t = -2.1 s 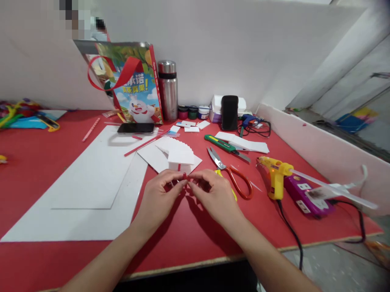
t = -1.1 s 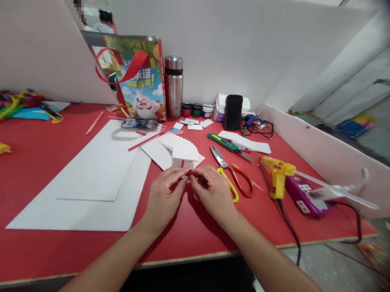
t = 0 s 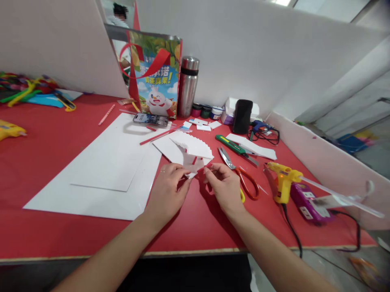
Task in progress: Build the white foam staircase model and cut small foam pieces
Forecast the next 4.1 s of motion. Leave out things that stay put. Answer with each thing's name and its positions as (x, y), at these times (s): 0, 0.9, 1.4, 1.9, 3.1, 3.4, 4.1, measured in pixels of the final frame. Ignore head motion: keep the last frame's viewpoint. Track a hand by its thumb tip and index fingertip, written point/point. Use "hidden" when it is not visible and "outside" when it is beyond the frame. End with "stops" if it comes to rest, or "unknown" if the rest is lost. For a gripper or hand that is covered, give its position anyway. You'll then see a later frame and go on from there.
left hand: (189, 178)/(193, 173) (186, 177)/(183, 167) (187, 173)/(190, 169) (190, 179)/(189, 178) stops
right hand: (205, 167)/(207, 169) (203, 163)/(205, 164) (203, 163)/(204, 162) (204, 164)/(204, 163) (201, 163)/(197, 163) (201, 163)/(197, 161) (202, 163)/(200, 162)

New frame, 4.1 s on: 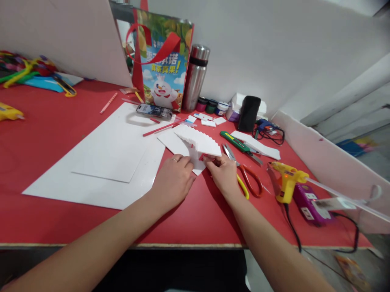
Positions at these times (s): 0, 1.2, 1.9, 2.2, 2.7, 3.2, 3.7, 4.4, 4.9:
white foam staircase model: (191, 144) (206, 145) (204, 146) (204, 146) (200, 144) (235, 126) (244, 129) (242, 140) (243, 141)
short red straw piece: (204, 159) (206, 160) (210, 159) (211, 155) (214, 149) (249, 125) (262, 128) (262, 140) (263, 142)
left hand: (196, 173)/(193, 172) (196, 158)/(219, 149) (191, 155)/(187, 135) (184, 169)/(184, 167) (195, 158)/(197, 149) (212, 140)/(218, 133) (219, 141)/(223, 135) (214, 154)/(217, 146) (212, 154)/(221, 148)
right hand: (207, 158)/(204, 157) (205, 161)/(204, 162) (209, 164)/(207, 161) (222, 161)/(218, 150) (227, 155)/(222, 147) (261, 133)/(261, 133) (263, 132)/(270, 134) (265, 139)/(267, 120) (262, 142)/(263, 126)

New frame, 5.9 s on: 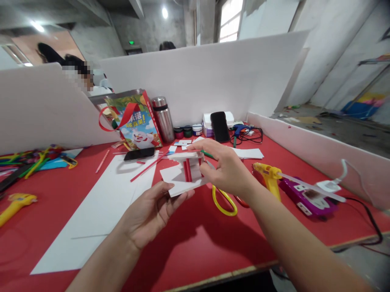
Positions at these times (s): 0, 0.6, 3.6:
white foam staircase model: (184, 171) (184, 172) (179, 184)
left hand: (174, 184)/(178, 179) (173, 186)/(175, 183) (162, 166)/(160, 163)
right hand: (204, 163)/(189, 154) (214, 167)/(190, 150) (184, 227)/(189, 211)

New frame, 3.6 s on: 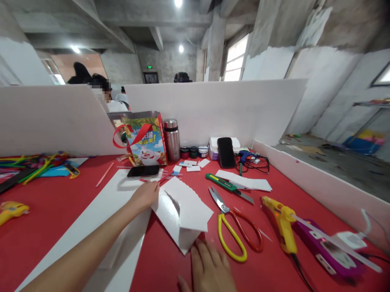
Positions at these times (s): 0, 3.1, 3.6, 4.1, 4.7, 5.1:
small white foam rectangle: (204, 163) (206, 161) (197, 147) (166, 196) (145, 198) (146, 202)
left hand: (165, 188)/(162, 184) (208, 164)/(207, 159) (198, 146)/(204, 150) (162, 194)/(172, 190) (151, 199)/(145, 202) (148, 196)/(151, 207)

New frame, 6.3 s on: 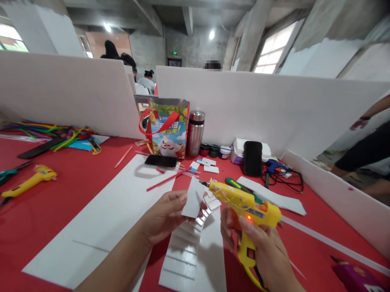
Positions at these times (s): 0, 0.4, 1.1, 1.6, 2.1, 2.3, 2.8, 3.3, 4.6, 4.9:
small white foam rectangle: (194, 198) (196, 200) (196, 201) (195, 199) (193, 196) (190, 193) (187, 190) (184, 187) (194, 202) (194, 202)
yellow hot glue gun: (247, 211) (246, 212) (246, 212) (241, 213) (237, 214) (235, 215) (229, 219) (226, 220) (246, 212) (246, 212)
left hand: (190, 195)/(203, 201) (192, 196)/(204, 203) (192, 198)/(204, 204) (192, 198)/(203, 200) (189, 196)/(200, 194) (187, 195)/(197, 190) (184, 193)/(192, 186) (182, 189)/(187, 183) (189, 203)/(201, 198) (189, 204)/(201, 198)
right hand: (238, 216)/(229, 225) (236, 218)/(229, 231) (236, 219)/(230, 234) (232, 218)/(232, 245) (227, 223)/(229, 253) (225, 224)/(230, 256) (221, 229)/(228, 260) (219, 231)/(228, 263) (235, 218)/(227, 229) (235, 219)/(227, 230)

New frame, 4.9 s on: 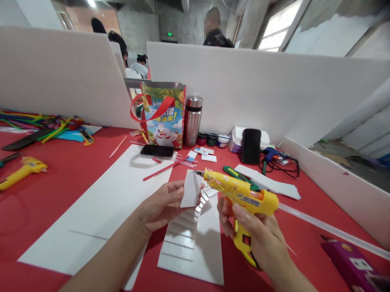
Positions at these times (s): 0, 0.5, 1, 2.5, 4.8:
small white foam rectangle: (191, 189) (191, 186) (189, 184) (181, 175) (207, 197)
yellow hot glue gun: (244, 197) (241, 198) (238, 200) (224, 206) (322, 237)
left hand: (185, 191)/(199, 186) (185, 188)/(196, 185) (183, 185)/(194, 184) (177, 178)/(184, 174) (199, 208)/(209, 189)
right hand: (233, 204)/(224, 215) (228, 206)/(222, 219) (226, 208)/(223, 224) (216, 216)/(227, 241) unknown

